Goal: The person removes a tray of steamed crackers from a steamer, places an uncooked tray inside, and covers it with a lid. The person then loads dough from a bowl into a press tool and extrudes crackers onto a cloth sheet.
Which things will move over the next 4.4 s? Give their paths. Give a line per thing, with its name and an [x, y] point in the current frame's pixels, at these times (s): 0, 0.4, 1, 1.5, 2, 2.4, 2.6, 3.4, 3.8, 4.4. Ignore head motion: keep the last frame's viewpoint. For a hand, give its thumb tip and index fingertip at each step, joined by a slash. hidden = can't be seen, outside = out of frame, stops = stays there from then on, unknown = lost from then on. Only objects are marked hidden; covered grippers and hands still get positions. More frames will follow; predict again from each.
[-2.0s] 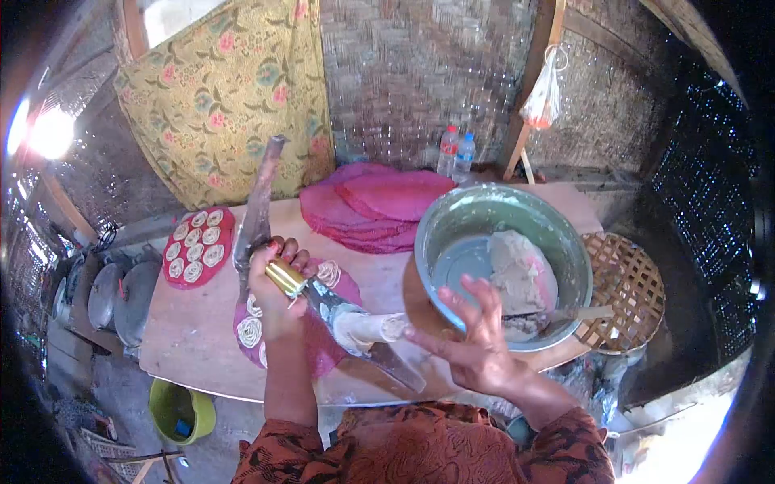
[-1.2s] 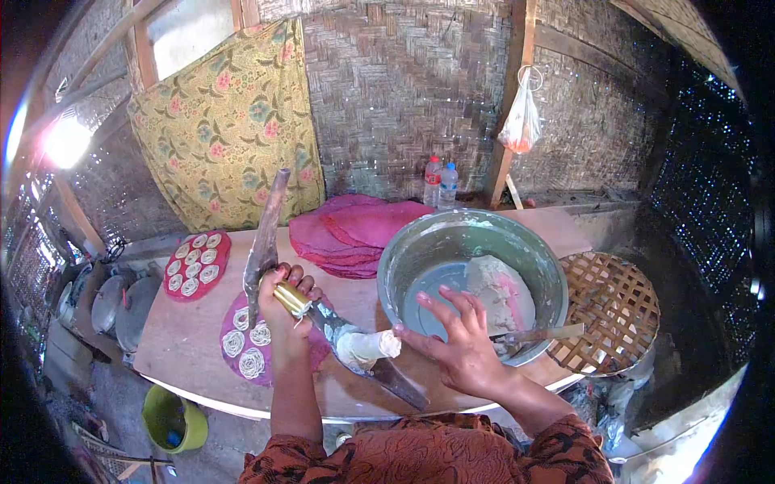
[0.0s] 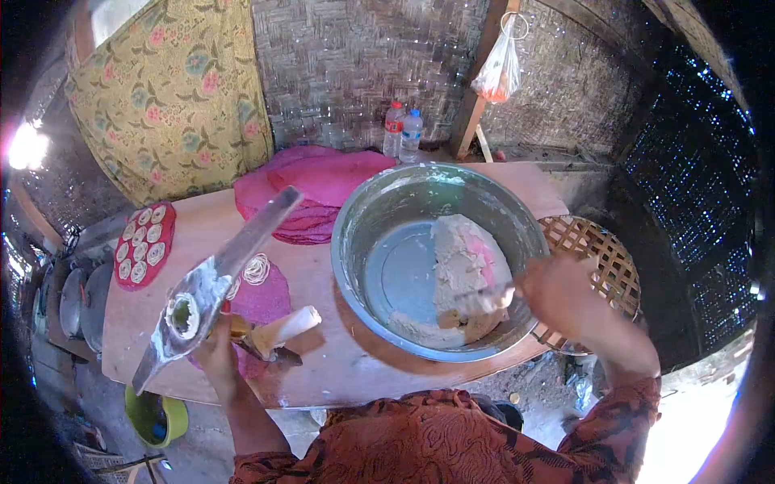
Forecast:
wooden press handle with brass cylinder: [194, 309] [205, 314] [369, 241] [473, 232] [485, 232] [455, 187] [417, 149] [82, 172] [163, 279] [160, 353]
wooden press plunger: [272, 335] [282, 337] [236, 214] [331, 221] [336, 224] [307, 246] [294, 257] [245, 298] [320, 338] [115, 337]
wooden dough spatula: [496, 296] [470, 281] [532, 263] [502, 232] [503, 215] [510, 121] [449, 197] [518, 298] stops
left hand: [220, 314]/[201, 300] [227, 324]/[200, 308] [362, 217]/[356, 192] [489, 231]/[485, 192] [502, 225]/[489, 192] [489, 195]/[478, 149] [466, 165]/[447, 118] [99, 174]/[110, 184] [187, 277]/[186, 264] [187, 387]/[188, 352]
right hand: [524, 295]/[522, 288] [481, 284]/[479, 283] [592, 294]/[576, 272] [568, 283]/[569, 261] [589, 287]/[588, 266] [580, 265]/[603, 213] [536, 286]/[547, 243] [431, 335]/[388, 306] [342, 297]/[285, 309] [150, 398]/[107, 308]

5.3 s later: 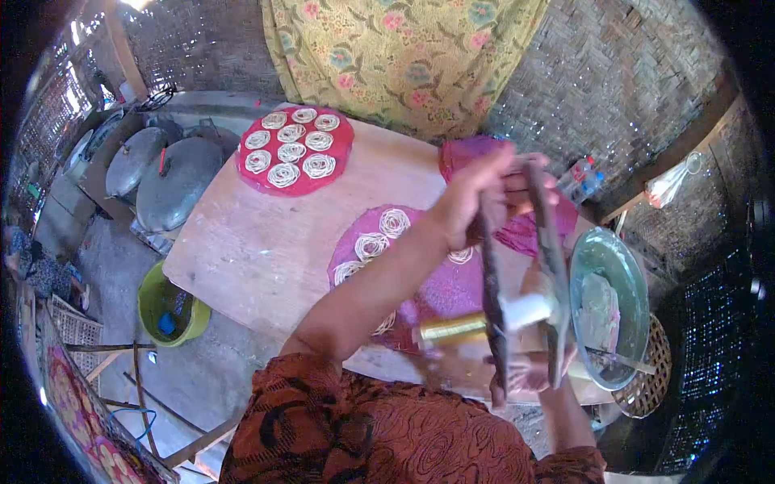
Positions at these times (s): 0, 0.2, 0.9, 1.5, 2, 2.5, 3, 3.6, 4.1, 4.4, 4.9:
wooden press handle with brass cylinder: [492, 312] [451, 304] [442, 311] [453, 311] [471, 310] [474, 300] [478, 290] [446, 277] [487, 265] [456, 265] [459, 257]
wooden press plunger: [549, 296] [492, 286] [473, 299] [481, 301] [502, 304] [500, 295] [506, 293] [491, 267] [533, 251] [482, 251] [482, 244]
left hand: [500, 136]/[542, 161] [417, 184]/[460, 197] [387, 203]/[411, 212] [401, 204]/[426, 217] [445, 274]/[449, 283] [441, 301]/[441, 296] [417, 339]/[422, 297] [409, 154]/[450, 167] [452, 97]/[519, 123] [416, 168]/[445, 177] [405, 157]/[427, 169]
right hand: [562, 345]/[493, 360] [528, 329]/[477, 351] [507, 342]/[490, 362] [508, 348]/[495, 362] [517, 361]/[504, 365] [514, 353]/[505, 359] [518, 352]/[503, 354] [527, 297]/[489, 319] [557, 293]/[488, 318] [517, 271]/[482, 300] [516, 264]/[498, 303]

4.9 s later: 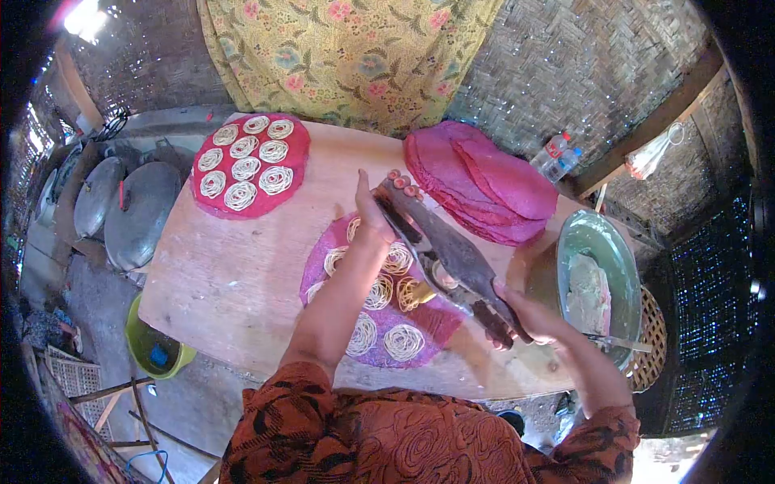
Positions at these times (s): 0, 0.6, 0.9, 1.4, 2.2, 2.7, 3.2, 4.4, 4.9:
wooden press handle with brass cylinder: [436, 275] [443, 276] [455, 271] [458, 268] [486, 267] [470, 255] [474, 254] [504, 242] [496, 267]
wooden press plunger: [460, 258] [464, 261] [479, 262] [484, 260] [521, 255] [487, 243] [491, 243] [522, 242] [523, 264]
left hand: [363, 166]/[390, 177] [378, 171]/[402, 187] [410, 186]/[434, 207] [434, 250]/[438, 271] [414, 110]/[478, 129] [411, 154]/[432, 171] [410, 146]/[431, 166] [475, 252]/[475, 262] [446, 175]/[477, 165]
right hand: [500, 277]/[484, 317] [496, 290]/[488, 319] [498, 315]/[492, 319] [497, 319]/[490, 311] [543, 309]/[510, 320] [515, 266]/[504, 300] [520, 271]/[513, 302] [544, 277]/[532, 302] [552, 310]/[532, 331]

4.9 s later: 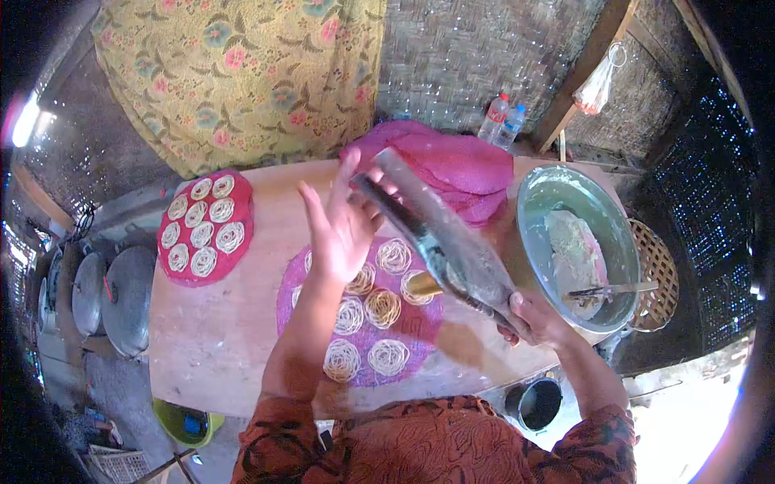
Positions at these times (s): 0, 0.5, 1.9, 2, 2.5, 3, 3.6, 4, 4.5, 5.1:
wooden press handle with brass cylinder: [438, 266] [420, 304] [439, 296] [439, 293] [460, 287] [303, 359] [201, 359] [203, 352] stops
wooden press plunger: [467, 254] [432, 292] [459, 286] [457, 282] [477, 284] [307, 345] [194, 349] [196, 344] stops
round light pink cloth sheet: [458, 162] [458, 162] [458, 162] [458, 162] [458, 162] [458, 162] [453, 156] [406, 130] [312, 301] [344, 315]
left hand: [338, 198]/[380, 171] [337, 224]/[359, 237] [427, 274]/[439, 297] [429, 274]/[442, 297] [413, 354]/[409, 315] [322, 360]/[307, 336] [215, 339]/[212, 336] [213, 336]/[209, 333] stops
right hand: [512, 294]/[500, 319] [467, 304]/[471, 341] [498, 302]/[501, 335] [497, 300]/[499, 330] [509, 312]/[503, 332] [428, 265]/[423, 261] [437, 179]/[440, 175] [431, 112]/[433, 109] [315, 192]/[302, 173] [367, 242]/[372, 237]

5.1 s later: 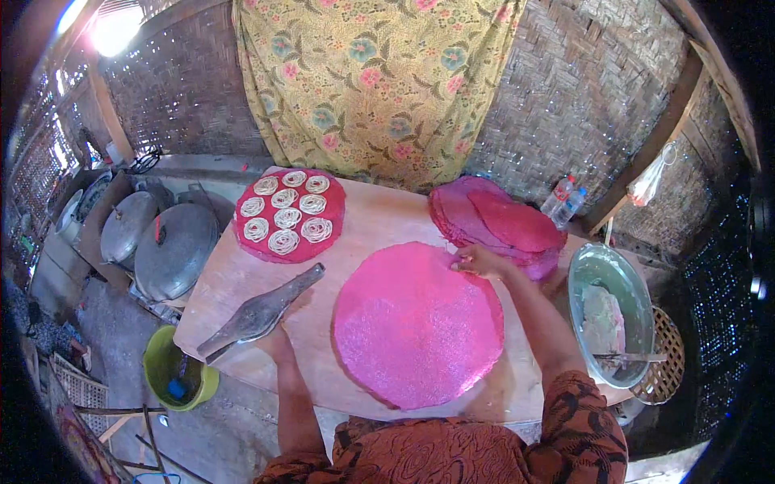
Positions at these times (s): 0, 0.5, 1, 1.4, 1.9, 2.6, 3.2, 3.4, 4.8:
round light pink cloth sheet: [418, 323] [419, 326] [423, 323] [457, 211] [429, 212] stops
round red-pink cloth sheet: [513, 221] [513, 221] [513, 221] [513, 221] [525, 220] [509, 183] [421, 315] [420, 324] [418, 330]
right hand: [452, 268]/[454, 266] [464, 286]/[465, 270] [473, 286]/[472, 270] [524, 189]/[519, 183] [500, 227]/[509, 218] [549, 203]/[536, 189] [489, 257]/[487, 252] [474, 274]/[474, 270] [421, 405]/[422, 395]

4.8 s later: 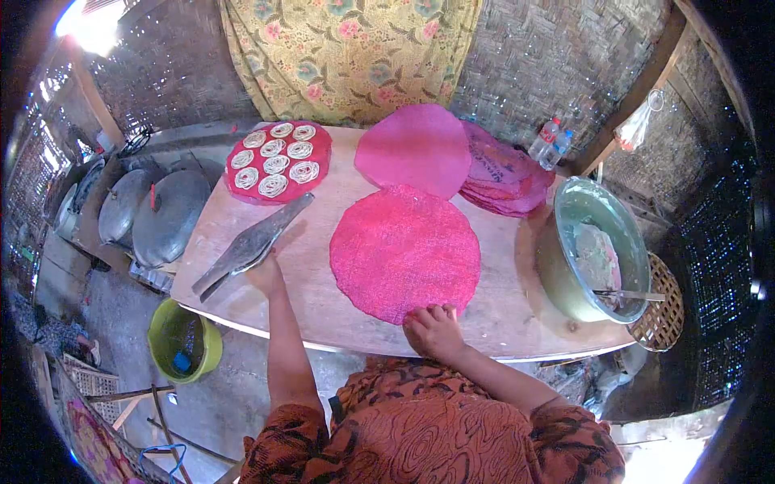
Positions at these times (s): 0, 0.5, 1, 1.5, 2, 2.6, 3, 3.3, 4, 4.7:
wooden press handle with brass cylinder: [254, 255] [254, 253] [376, 330] [484, 269] [421, 232] [641, 122] [642, 194] [664, 180] [664, 181] [631, 168]
wooden press plunger: [248, 246] [248, 244] [395, 318] [571, 308] [630, 263] [625, 247] [642, 288] [650, 265] [678, 195] [634, 201]
wooden dough spatula: [627, 294] [627, 294] [627, 294] [627, 294] [627, 294] [617, 294] [651, 262] [651, 244] [636, 225] [625, 246]
round red-pink cloth sheet: [404, 254] [419, 275] [442, 277] stops
left hand: [268, 249]/[264, 245] [267, 245]/[263, 243] [402, 329]/[390, 298] [472, 330]/[487, 312] [442, 257]/[444, 237] [638, 121]/[635, 138] [645, 190]/[648, 205] [665, 177]/[666, 193] [673, 167]/[664, 162] [638, 167]/[636, 156]
right hand: [412, 331]/[412, 320] [451, 347]/[445, 331] [456, 348]/[462, 321] [484, 386]/[453, 354] [688, 227]/[696, 222] [638, 290]/[637, 286] [684, 271]/[678, 261] [684, 258]/[682, 245] [660, 259]/[658, 245] [643, 255]/[640, 251]

